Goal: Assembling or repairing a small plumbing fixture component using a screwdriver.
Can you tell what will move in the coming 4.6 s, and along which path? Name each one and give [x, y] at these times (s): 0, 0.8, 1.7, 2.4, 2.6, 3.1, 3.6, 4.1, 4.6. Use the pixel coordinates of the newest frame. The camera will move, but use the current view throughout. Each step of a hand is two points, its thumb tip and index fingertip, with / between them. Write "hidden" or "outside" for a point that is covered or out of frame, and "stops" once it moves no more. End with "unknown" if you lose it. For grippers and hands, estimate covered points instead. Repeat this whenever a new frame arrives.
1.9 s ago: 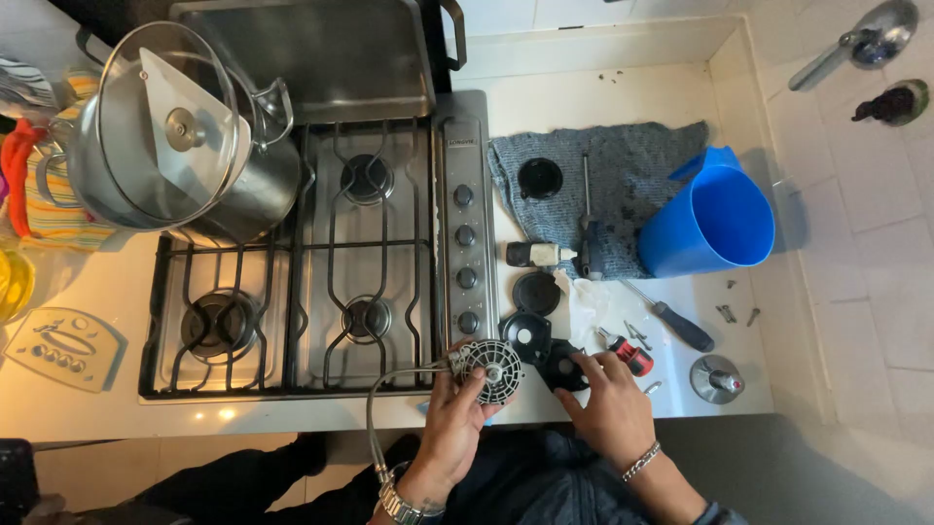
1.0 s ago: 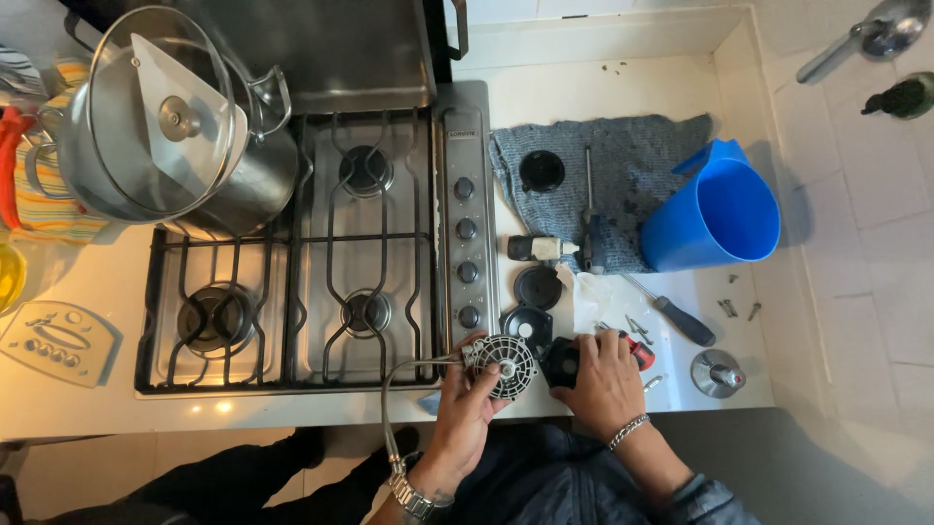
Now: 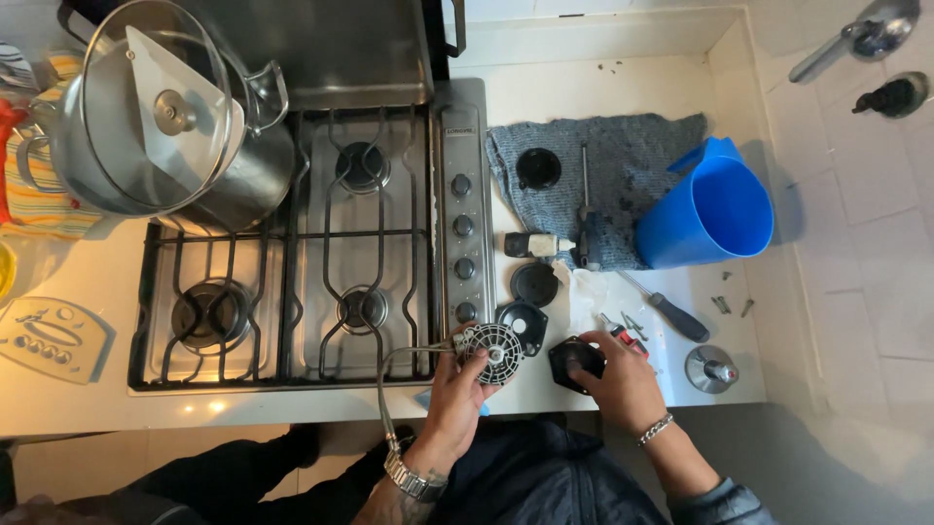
small electric motor with grey cable: [489, 353] [520, 356] [519, 349] [530, 347] [530, 347] [533, 350] stops
black domed motor cover: [575, 363] [580, 361] [569, 361] [552, 352] [551, 351] [551, 355] stops
left hand: [482, 352]/[476, 324] [469, 332]/[511, 321] [466, 344]/[514, 316] [489, 352]/[525, 319] [499, 349]/[527, 320] [529, 359]/[523, 321] stops
right hand: [573, 372]/[584, 339] [617, 354]/[596, 334] [553, 395]/[579, 322] [533, 376]/[579, 324] [531, 378]/[581, 323] [537, 381]/[583, 325] [541, 389]/[585, 329] [537, 389]/[584, 328] [534, 393]/[581, 329]

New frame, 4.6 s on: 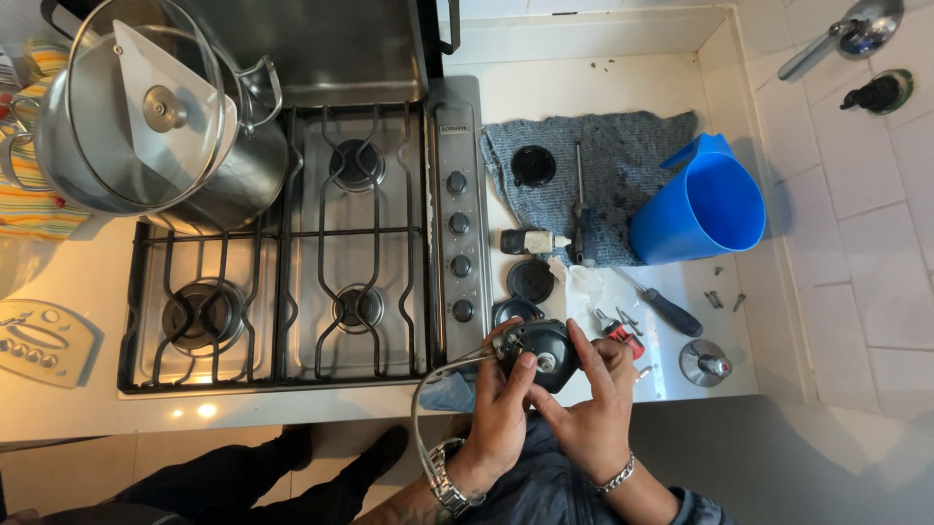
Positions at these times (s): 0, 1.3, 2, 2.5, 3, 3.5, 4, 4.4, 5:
small electric motor with grey cable: [525, 351] [515, 405] [480, 388] [495, 369] [501, 368] [500, 360] [464, 358] [455, 376] [469, 381]
black domed motor cover: [543, 357] [530, 414] [493, 392] [507, 375] [512, 374] [501, 364] [470, 365] [466, 381] [479, 393]
black domed motor cover: [517, 312] [517, 312] [517, 312] [517, 312] [517, 312] [517, 312] [517, 312] [510, 323] [510, 340]
left hand: [528, 356]/[520, 321] [518, 406]/[508, 371] [478, 385]/[486, 384] [488, 367]/[495, 366] [494, 367]/[505, 362] [480, 350]/[503, 348] [449, 352]/[472, 352] [445, 374]/[455, 368] [466, 383]/[463, 370]
right hand: [528, 389]/[574, 325] [556, 405]/[551, 404] [603, 343]/[590, 342] [653, 367]/[662, 364] [685, 374]/[691, 371] [686, 383]/[689, 380] [608, 366]/[612, 351] [508, 349]/[530, 301] [514, 338]/[529, 323]

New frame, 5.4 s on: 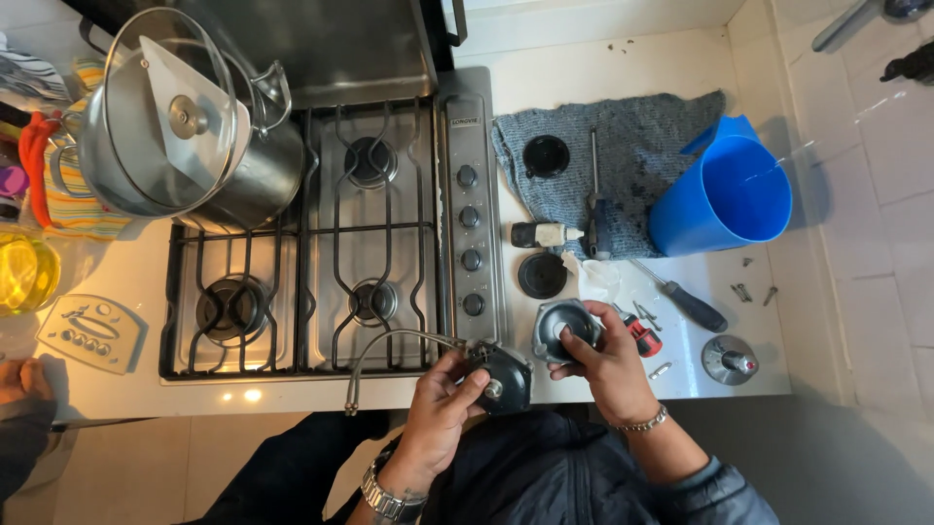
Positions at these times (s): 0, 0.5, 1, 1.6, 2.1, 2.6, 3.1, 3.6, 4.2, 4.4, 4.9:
small electric motor with grey cable: [489, 370] [519, 379] [544, 365] [555, 361] [557, 362] [560, 362] [558, 361] [556, 377] [545, 357] [551, 363] [538, 369]
black domed motor cover: [499, 384] [516, 394] [532, 383] [547, 375] [549, 374] [552, 374] [559, 375] [564, 388] [555, 363] [562, 370] [548, 375]
black domed motor cover: [565, 331] [553, 358] [558, 354] [561, 361] [558, 363] [559, 365] [560, 352] hidden hidden hidden hidden
left hand: [483, 373]/[487, 353] [499, 385]/[505, 362] [518, 371]/[505, 343] [527, 368]/[515, 339] [529, 361]/[519, 335] [536, 362]/[528, 337] [537, 364]/[535, 341] [572, 376]/[578, 348] [536, 355]/[544, 341] [542, 370]/[546, 358] [538, 361]/[547, 349]
right hand: [567, 333]/[571, 309] [598, 343]/[572, 339] [602, 370]/[562, 337] [564, 406]/[566, 338] [561, 397]/[566, 341] [552, 399]/[568, 345] [578, 387]/[572, 336] [583, 391]/[589, 327] [582, 345]/[568, 339] [569, 349]/[549, 344] [581, 369]/[563, 381]

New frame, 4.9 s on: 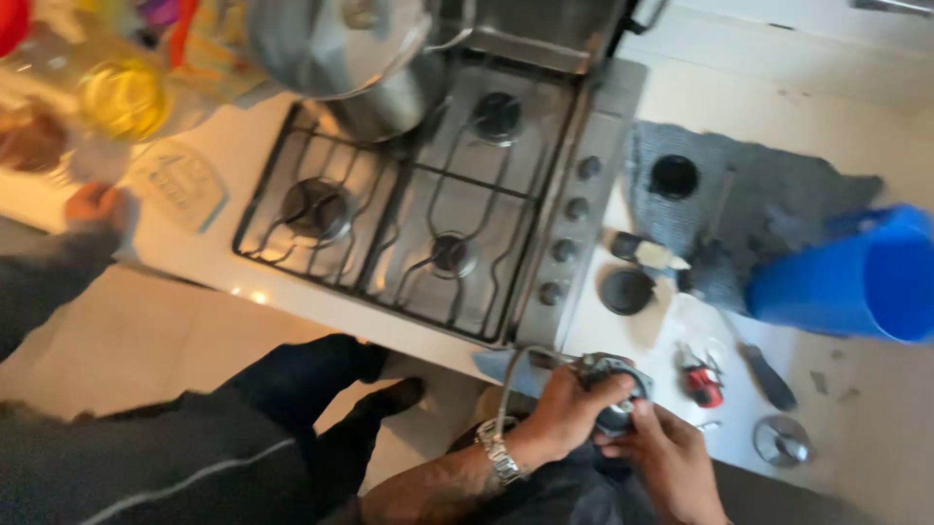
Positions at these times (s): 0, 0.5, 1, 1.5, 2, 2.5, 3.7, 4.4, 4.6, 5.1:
small electric motor with grey cable: [607, 388] [554, 327] [634, 381] [644, 391] [647, 394] [662, 408] [657, 396] [649, 391] stops
black domed motor cover: [614, 398] [564, 334] [643, 392] [652, 404] [656, 406] [670, 427] [666, 407] [657, 402] [660, 401] [662, 395]
small metal screw: hidden [750, 381] [750, 381] [788, 418] [802, 417] [704, 400] [694, 389] hidden hidden hidden
small metal screw: hidden [786, 393] [786, 393] [786, 393] [786, 393] [786, 393] [786, 393] [786, 393] [782, 392] [754, 434]
left hand: [624, 383]/[633, 375] [564, 312]/[578, 304] [647, 367]/[660, 359] [658, 383]/[670, 376] [663, 389]/[674, 376] [686, 414]/[686, 421] [688, 419]/[680, 422] [660, 380]/[675, 377] stops
right hand: [645, 406]/[617, 409] [896, 494]/[920, 488] [788, 466]/[800, 458] [776, 411]/[783, 412] [810, 426]/[820, 424] [719, 418]/[726, 402] [693, 398]/[704, 393] [793, 402]/[796, 390] [768, 396]/[775, 383] [739, 446]/[743, 432]

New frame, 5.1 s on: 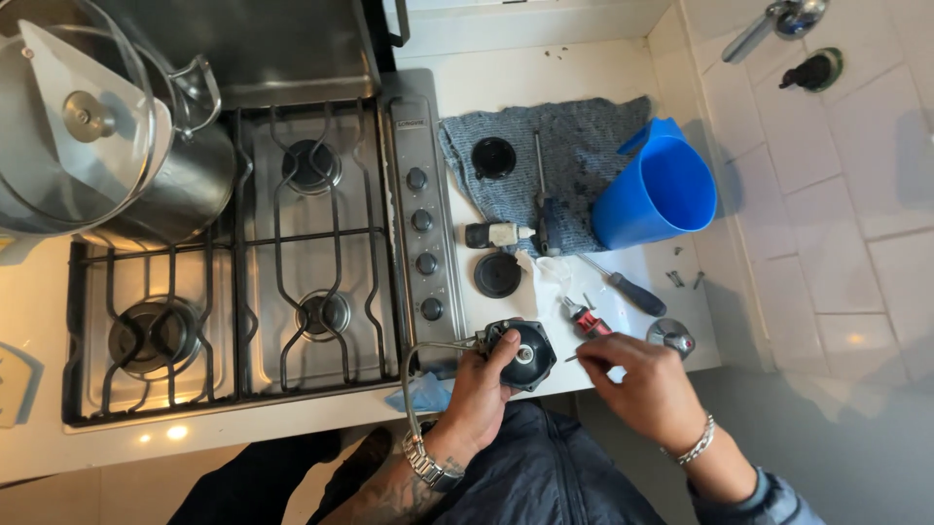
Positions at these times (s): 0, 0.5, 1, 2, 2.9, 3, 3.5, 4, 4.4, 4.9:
small electric motor with grey cable: [511, 351] [515, 354] [514, 353] [518, 355] [519, 349] [520, 344] [525, 339] stops
black domed motor cover: [522, 354] [525, 358] [525, 358] [528, 360] [531, 352] [532, 346] stops
small metal screw: [571, 359] [558, 365] [552, 367] [559, 365] hidden hidden hidden hidden hidden hidden
small metal screw: [588, 302] hidden hidden hidden [604, 317] [585, 344] [522, 376] [517, 371] hidden hidden
left hand: [512, 337]/[525, 333] [511, 339]/[527, 329] [513, 340]/[526, 325] [514, 341]/[528, 328] [509, 338]/[528, 321] stops
right hand: [586, 364]/[583, 352] [571, 375]/[568, 367] [558, 374]/[566, 367] [571, 365]/[596, 376] [615, 307]/[612, 297] [596, 355]/[586, 349] [534, 385]/[530, 369] [524, 384]/[537, 383] [518, 380]/[535, 380] [519, 379]/[541, 390]

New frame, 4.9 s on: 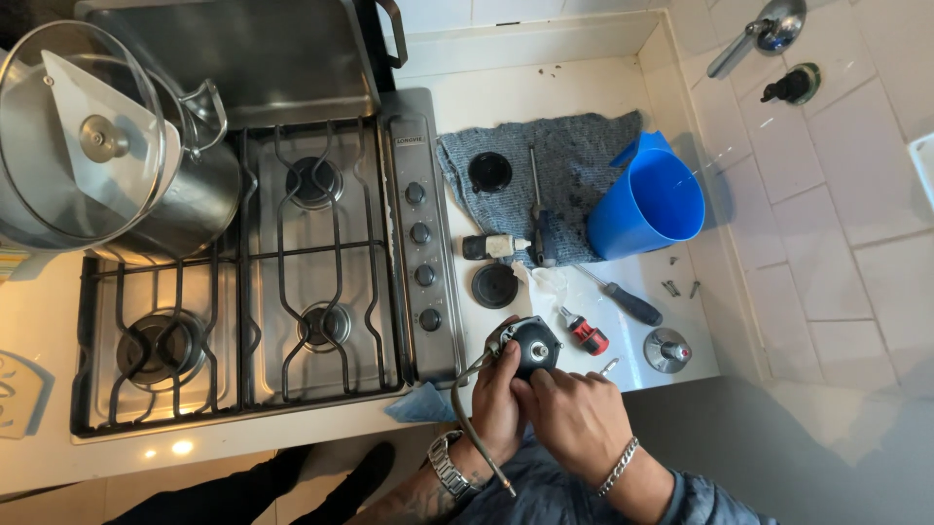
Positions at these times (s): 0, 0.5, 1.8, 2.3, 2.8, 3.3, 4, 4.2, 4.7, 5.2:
small electric motor with grey cable: [521, 344] [523, 343] [524, 344] [513, 347] [497, 352] [500, 352] [503, 355] [505, 357] stops
black domed motor cover: [534, 349] [536, 349] [537, 351] [524, 351] [507, 356] [513, 357] [516, 360] [518, 364] [515, 366] [510, 371]
small metal screw: [668, 289] [668, 289] [668, 289] [668, 289] [671, 281] [546, 351] hidden hidden hidden hidden
left hand: [510, 344]/[526, 326] [509, 343]/[522, 318] [500, 363]/[521, 316] [522, 359]/[519, 322] [522, 364]/[508, 326] [527, 360]/[511, 328] [528, 358]/[513, 332] [531, 362]/[515, 334] [532, 363]/[518, 334] [548, 381]/[532, 357]
right hand: [519, 388]/[541, 398] [519, 389]/[538, 399] [517, 393]/[537, 402] [526, 397]/[555, 411] [668, 282]/[670, 270] [547, 366]/[561, 362] [549, 371]/[563, 370] [550, 375]/[564, 376] [544, 365]/[561, 356] [523, 359]/[532, 350]

